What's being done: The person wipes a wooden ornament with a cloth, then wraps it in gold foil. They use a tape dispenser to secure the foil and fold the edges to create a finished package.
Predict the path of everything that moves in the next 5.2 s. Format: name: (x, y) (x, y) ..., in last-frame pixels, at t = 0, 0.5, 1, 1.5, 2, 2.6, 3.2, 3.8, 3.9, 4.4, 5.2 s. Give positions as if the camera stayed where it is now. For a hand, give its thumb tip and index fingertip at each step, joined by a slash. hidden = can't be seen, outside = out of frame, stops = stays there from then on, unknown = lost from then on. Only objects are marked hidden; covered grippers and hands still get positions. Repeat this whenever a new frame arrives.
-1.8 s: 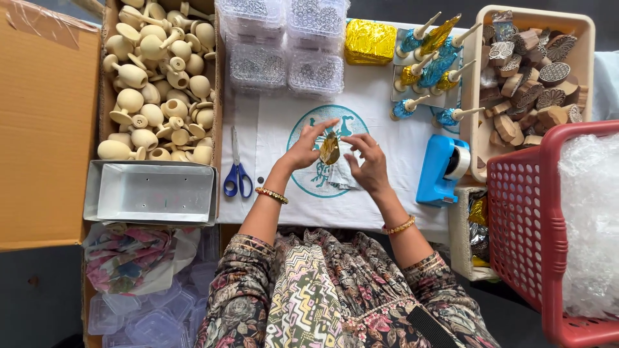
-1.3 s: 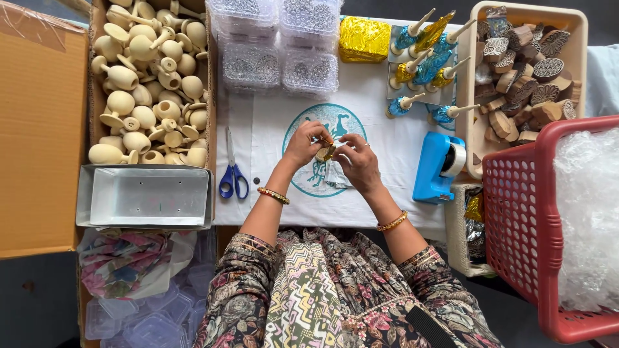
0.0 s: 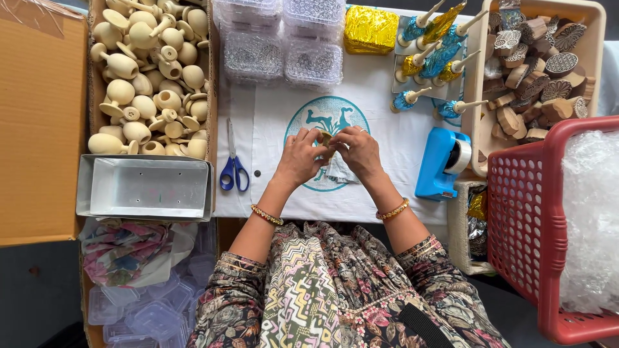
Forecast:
gold foil-wrapped ornament: (327, 146) (329, 143) (326, 155) (327, 135) (327, 132) (328, 128) (333, 128) (330, 127) (329, 126) (330, 133) (325, 136)
left hand: (326, 163)/(328, 154) (332, 152)/(333, 144) (327, 151)/(327, 147) (329, 143)/(329, 134) (328, 135)/(327, 128) (333, 132)/(328, 131) (333, 131)/(329, 131) (331, 130)/(328, 131) (331, 130)/(328, 131) (330, 129)/(328, 130) (324, 127)/(316, 123)
right hand: (332, 144)/(333, 144) (333, 143)/(332, 141) (330, 157)/(330, 148) (333, 145)/(330, 130) (333, 138)/(331, 127) (333, 134)/(338, 134) (331, 143)/(338, 130) (330, 131)/(335, 131) stops

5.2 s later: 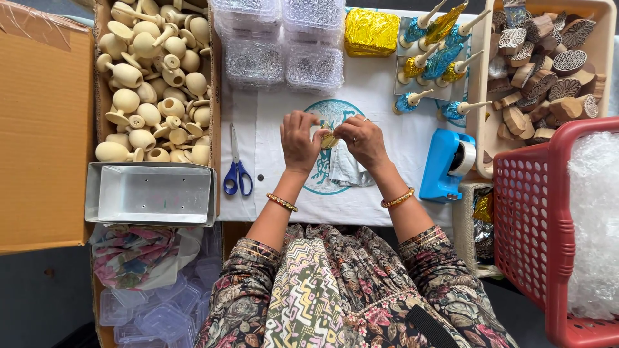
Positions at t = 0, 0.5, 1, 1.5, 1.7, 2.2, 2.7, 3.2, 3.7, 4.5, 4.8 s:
left hand: (327, 130)/(319, 125) (332, 141)/(323, 124) (334, 140)/(332, 132) (335, 139)/(332, 136) (334, 138)/(331, 130) (333, 140)/(334, 136) (333, 140)/(334, 136) (332, 140)/(334, 136) (328, 137)/(330, 132) (334, 135)/(332, 132) (330, 131)/(331, 127)
right hand: (336, 134)/(337, 134) (336, 136)/(338, 135) (337, 135)/(338, 128) (338, 139)/(338, 135) (337, 139)/(335, 137) (345, 134)/(335, 110) (336, 127)/(336, 125) stops

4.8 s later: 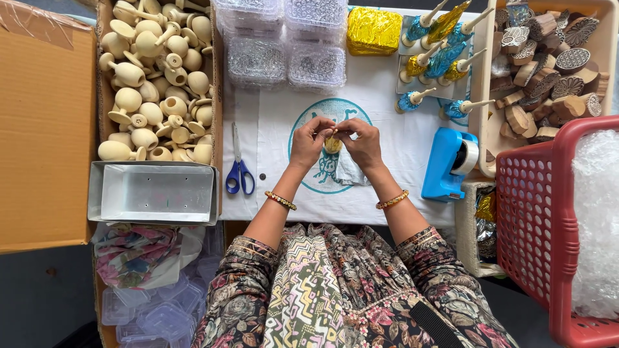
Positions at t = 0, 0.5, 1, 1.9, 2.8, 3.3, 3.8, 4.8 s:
gold foil-wrapped ornament: (332, 143) (332, 144) (329, 141) (323, 144) (321, 144) (322, 143) (326, 137) (334, 126)
right hand: (335, 132)/(336, 127) (341, 135)/(341, 129) (337, 135)/(337, 131) (332, 137)/(333, 132) (330, 138)/(329, 136) (329, 137)/(326, 136) (339, 131)/(336, 131) (374, 152)/(369, 145)

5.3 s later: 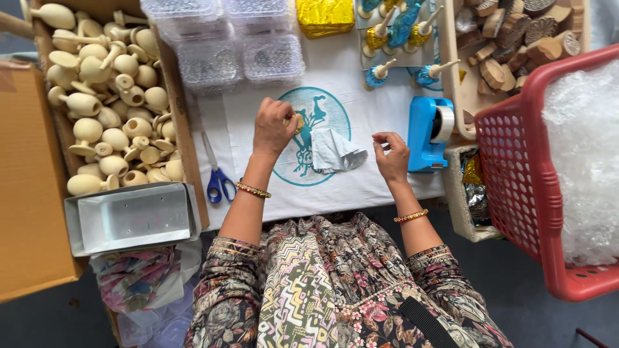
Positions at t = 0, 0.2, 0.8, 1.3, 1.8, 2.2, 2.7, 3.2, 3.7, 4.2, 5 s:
gold foil-wrapped ornament: (298, 123) (298, 123) (299, 126) (300, 126) (300, 127) (303, 125) (302, 128) (304, 126) (302, 131) (302, 134) (298, 137)
piece of clear tape: hidden hidden hidden (436, 170) (426, 180) (327, 130) (305, 119) hidden hidden hidden hidden
right hand: (375, 142)/(374, 137) (404, 142)/(403, 140) (437, 161)/(439, 161) (440, 169)/(444, 164) (427, 181)/(439, 176) (329, 135)/(330, 127) (308, 122)/(305, 115) (314, 115)/(313, 101) (307, 128)/(307, 111) (312, 124)/(313, 99) (308, 123)/(311, 109)

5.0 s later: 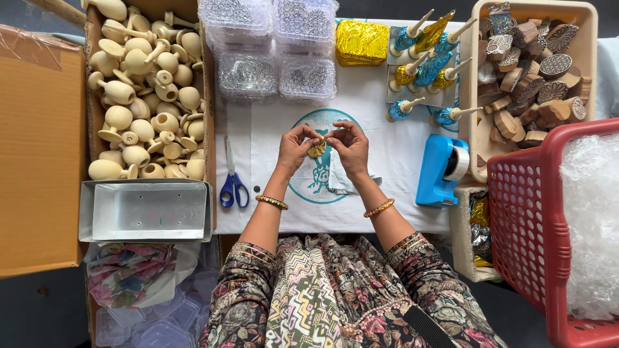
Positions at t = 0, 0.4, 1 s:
left hand: (319, 139)/(316, 137) (322, 142)/(320, 140) (327, 151)/(323, 145)

